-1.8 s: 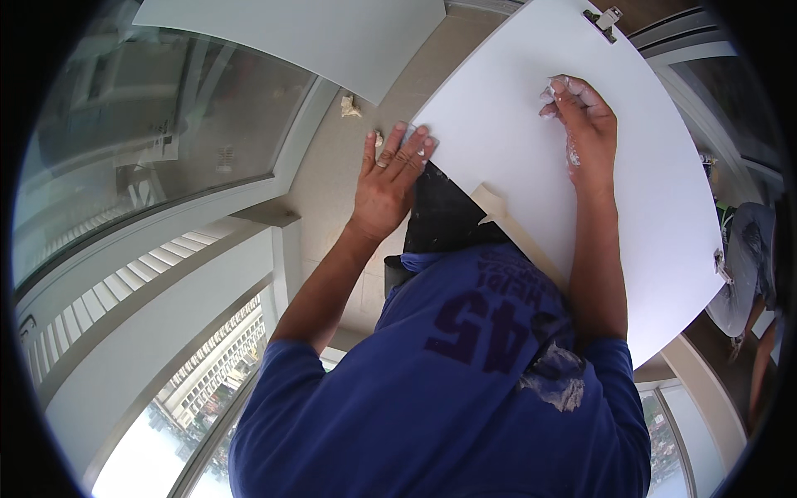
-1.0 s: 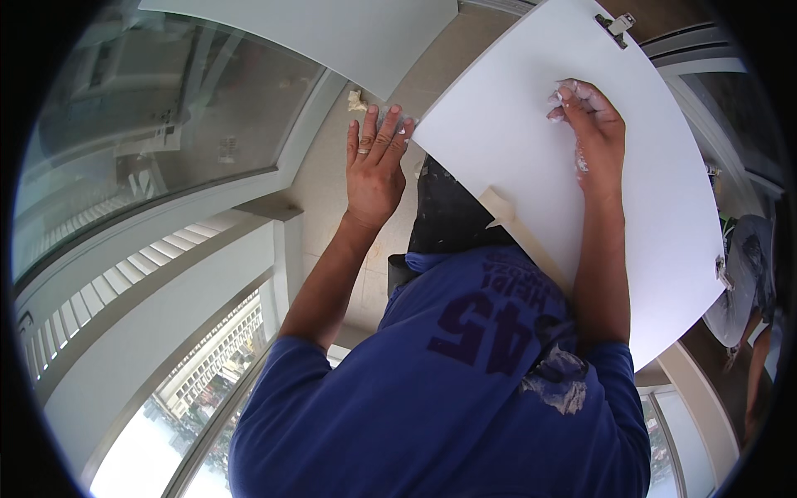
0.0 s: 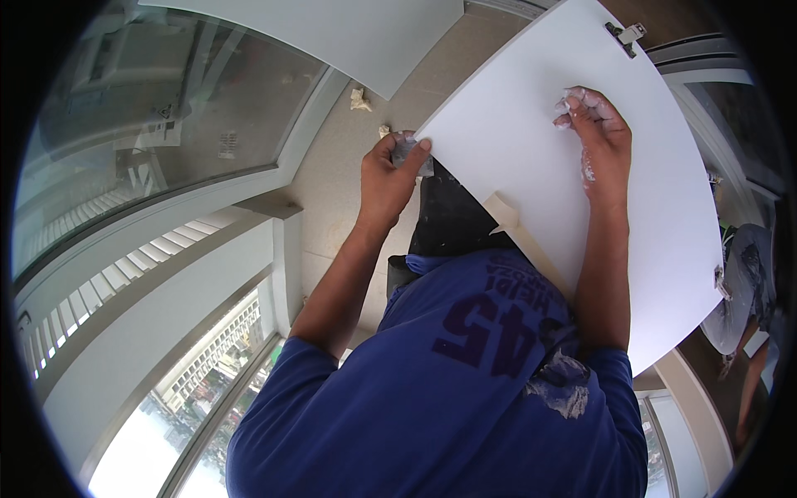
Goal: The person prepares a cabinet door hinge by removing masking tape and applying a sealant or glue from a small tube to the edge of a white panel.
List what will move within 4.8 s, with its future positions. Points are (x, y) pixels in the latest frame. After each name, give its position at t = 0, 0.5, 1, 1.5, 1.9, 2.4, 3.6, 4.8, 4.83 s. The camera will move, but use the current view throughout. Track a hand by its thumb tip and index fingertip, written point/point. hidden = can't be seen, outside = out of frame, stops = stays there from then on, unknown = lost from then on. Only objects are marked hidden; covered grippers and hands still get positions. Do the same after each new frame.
small gray sandpaper piece: (412, 154) (415, 172) (445, 179) (424, 147) (420, 136) (372, 129) (445, 168) (423, 158) (435, 171)
left hand: (427, 143)/(420, 144) (425, 159)/(402, 133) (452, 161)/(435, 154) (431, 131)/(420, 133) (429, 125)/(419, 130) (376, 112)/(371, 119) (453, 155)/(440, 160) (435, 144)/(424, 149) (443, 152)/(433, 156)

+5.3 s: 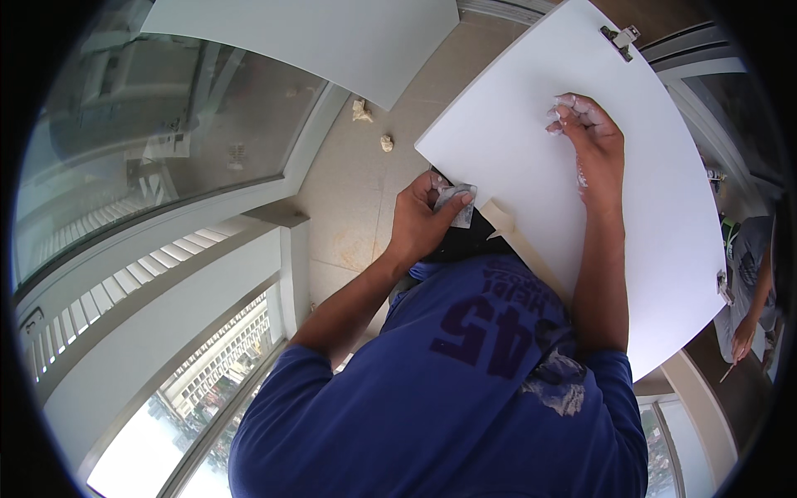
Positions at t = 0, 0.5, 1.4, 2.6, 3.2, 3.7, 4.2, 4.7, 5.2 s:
white cabinet door with hinges: (589, 199) (589, 200) (590, 198) (597, 180) (599, 182) (602, 181) (612, 180) (626, 192) (628, 197)
small gray sandpaper piece: (457, 204) (429, 175) (398, 161) (415, 159) (423, 162) (430, 159) (388, 123) (374, 114) (481, 102)
left hand: (463, 191)/(452, 191) (441, 167)/(425, 174) (399, 153)/(393, 157) (397, 152)/(418, 153) (397, 145)/(428, 152) (413, 139)/(430, 154) (374, 117)/(399, 121) (373, 120)/(370, 115) (426, 108)/(414, 91)
right hand: (561, 107)/(556, 98) (563, 108)/(556, 98) (562, 106)/(556, 99) (517, 79)/(513, 73) (519, 83)/(515, 75) (523, 81)/(519, 73) (521, 86)/(518, 78) (501, 85)/(499, 74) (482, 95)/(484, 76)

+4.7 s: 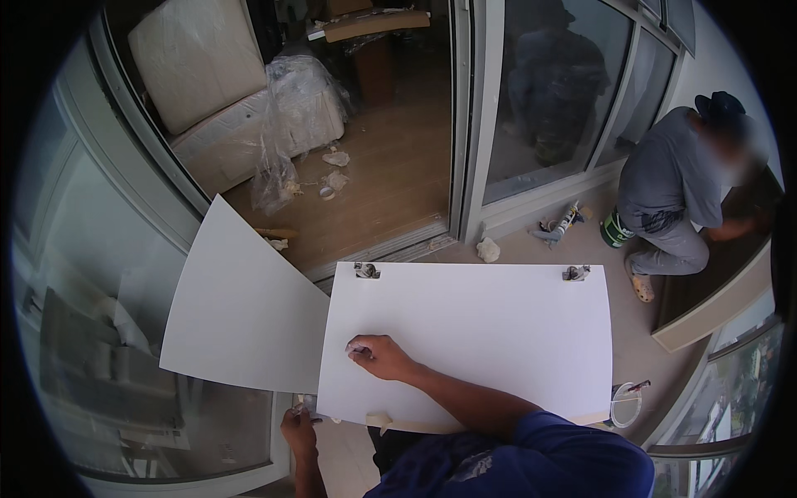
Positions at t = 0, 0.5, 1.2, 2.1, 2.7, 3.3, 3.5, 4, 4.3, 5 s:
white cabinet door with hinges: (471, 345) (474, 346) (486, 354) (476, 352) (470, 349) (461, 332) (456, 335) (456, 331) (457, 336) (449, 341)
small gray sandpaper piece: (305, 406) (347, 373) (405, 312) (610, 324) (614, 306) (602, 274) (598, 268) (588, 263) stops
beige masking tape strip: (411, 426) (411, 426) (411, 426) (411, 426) (411, 426) (411, 426) (411, 426) (494, 412) (518, 422) (436, 399)
left hand: (306, 410)/(304, 407) (322, 393)/(312, 386) (325, 373)/(314, 367) (337, 357)/(325, 355) (337, 363)/(327, 360) (356, 365)/(351, 354) (374, 415)/(373, 399) (474, 417)/(473, 414) (564, 468)/(577, 460) (388, 415)/(354, 377)
right hand: (352, 356)/(349, 349) (343, 370)/(340, 357) (403, 310)/(407, 299) (614, 321)/(622, 325) (613, 302)/(624, 302) (602, 270)/(616, 268) (597, 267)/(611, 262) (587, 263)/(601, 257) stops

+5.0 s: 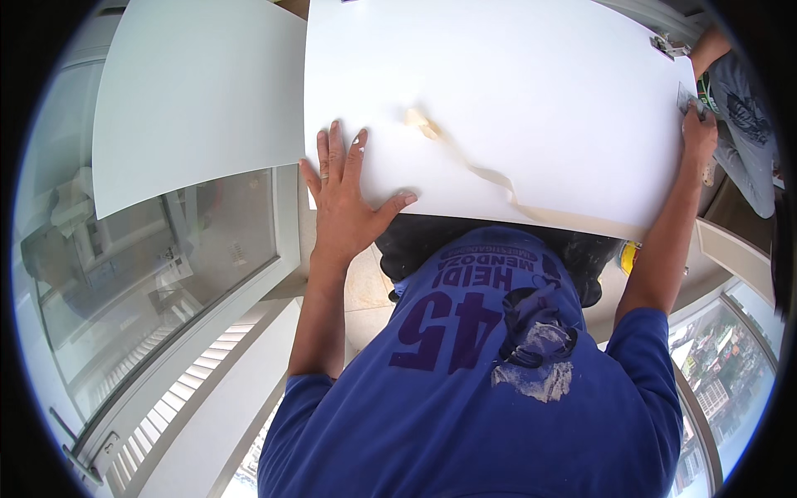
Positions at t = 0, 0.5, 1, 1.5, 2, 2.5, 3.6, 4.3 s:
beige masking tape strip: (488, 176) (488, 176) (549, 183) (530, 166) (492, 190) (489, 210) (510, 169) (520, 169)
left hand: (413, 193)/(366, 134) (453, 168)/(443, 101) (521, 147)/(533, 134) (497, 98)/(517, 96) (425, 136)/(437, 146) (463, 216)/(492, 187) (460, 200)/(487, 158) (469, 202)/(496, 147)

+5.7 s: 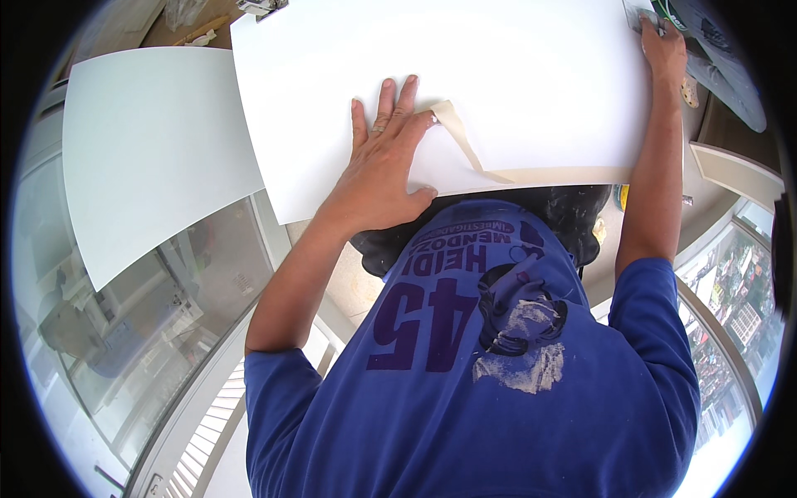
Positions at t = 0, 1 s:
left hand: (426, 185)/(428, 122) (442, 198)/(432, 201)

